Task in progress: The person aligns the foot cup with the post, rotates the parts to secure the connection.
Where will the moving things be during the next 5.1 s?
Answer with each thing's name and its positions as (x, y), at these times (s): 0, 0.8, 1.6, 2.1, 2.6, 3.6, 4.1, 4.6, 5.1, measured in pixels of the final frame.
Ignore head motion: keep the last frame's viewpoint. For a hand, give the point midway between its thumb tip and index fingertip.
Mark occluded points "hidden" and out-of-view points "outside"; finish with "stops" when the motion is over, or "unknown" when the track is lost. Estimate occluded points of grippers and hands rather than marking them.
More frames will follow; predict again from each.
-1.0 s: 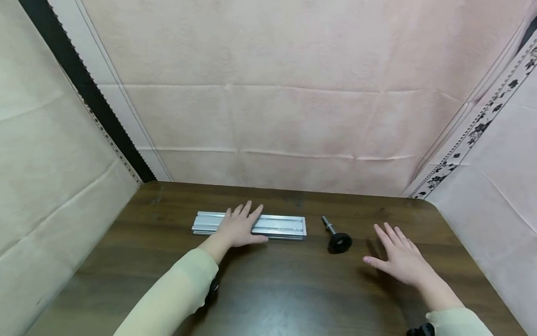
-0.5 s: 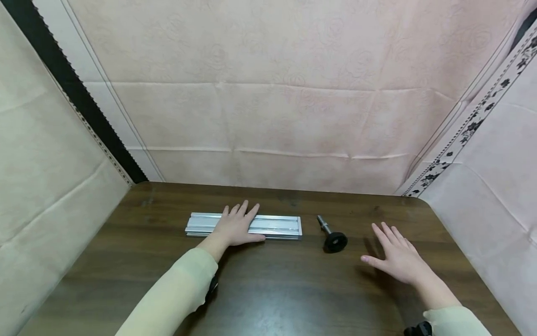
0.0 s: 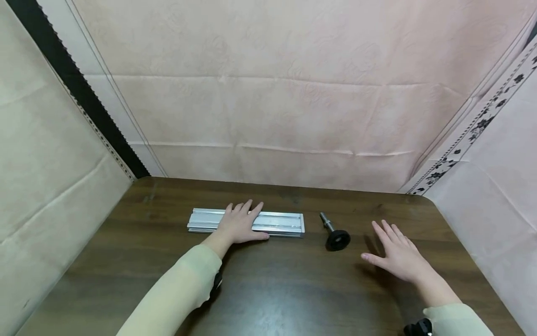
silver aluminium extrusion post: (247, 222) (247, 222) (247, 224) (247, 227) (249, 224) (256, 218) stops

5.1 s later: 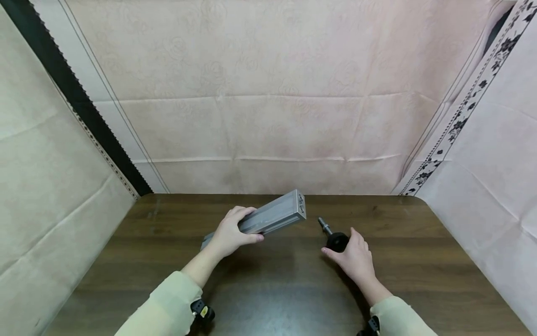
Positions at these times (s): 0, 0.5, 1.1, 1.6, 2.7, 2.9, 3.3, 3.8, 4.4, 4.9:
black foot cup with threaded stem: (335, 239) (334, 238) (335, 238) (343, 231) (345, 208) (344, 208) (339, 194) (335, 186) (328, 180) (331, 184)
right hand: (336, 238) (332, 239) (335, 240) (340, 232) (345, 209) (344, 208) (336, 191) (327, 180) (322, 173) (325, 178)

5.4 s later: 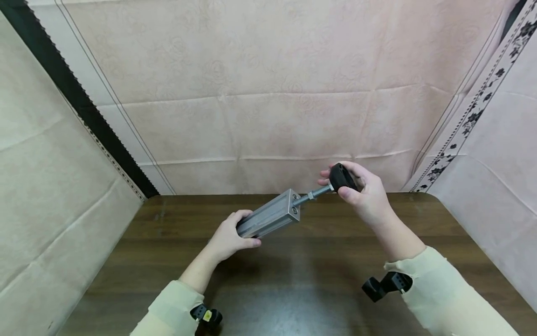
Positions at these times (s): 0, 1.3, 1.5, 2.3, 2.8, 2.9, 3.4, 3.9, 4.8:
black foot cup with threaded stem: (335, 183) (329, 178) (329, 179) (337, 187) (338, 193) (338, 193) (335, 195) (339, 200) (346, 209)
right hand: (331, 177) (330, 170) (333, 174) (338, 182) (344, 192) (343, 193) (347, 193) (344, 201) (352, 213)

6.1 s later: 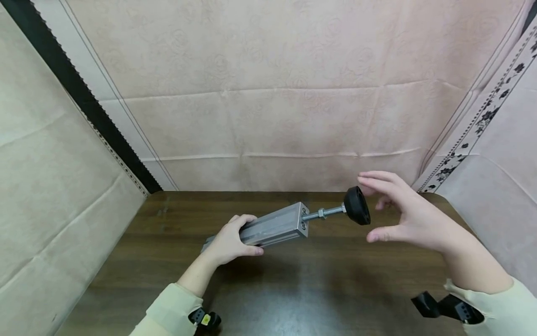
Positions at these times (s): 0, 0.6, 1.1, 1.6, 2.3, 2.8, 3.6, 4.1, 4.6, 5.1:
right hand: (360, 211) (351, 204) (357, 204) (351, 199) (353, 203) (354, 202) (351, 200) (354, 201) (355, 205) (355, 200)

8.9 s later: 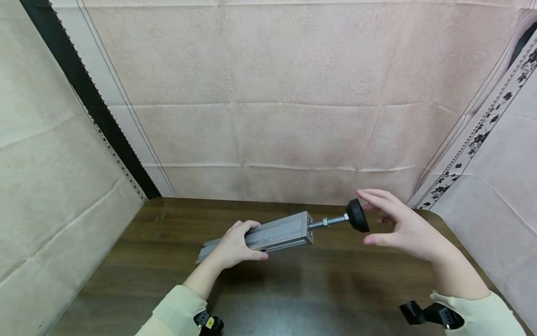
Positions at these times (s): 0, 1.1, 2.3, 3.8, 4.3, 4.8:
right hand: (357, 217) (355, 216) (353, 222) (357, 218) (356, 219) (358, 231)

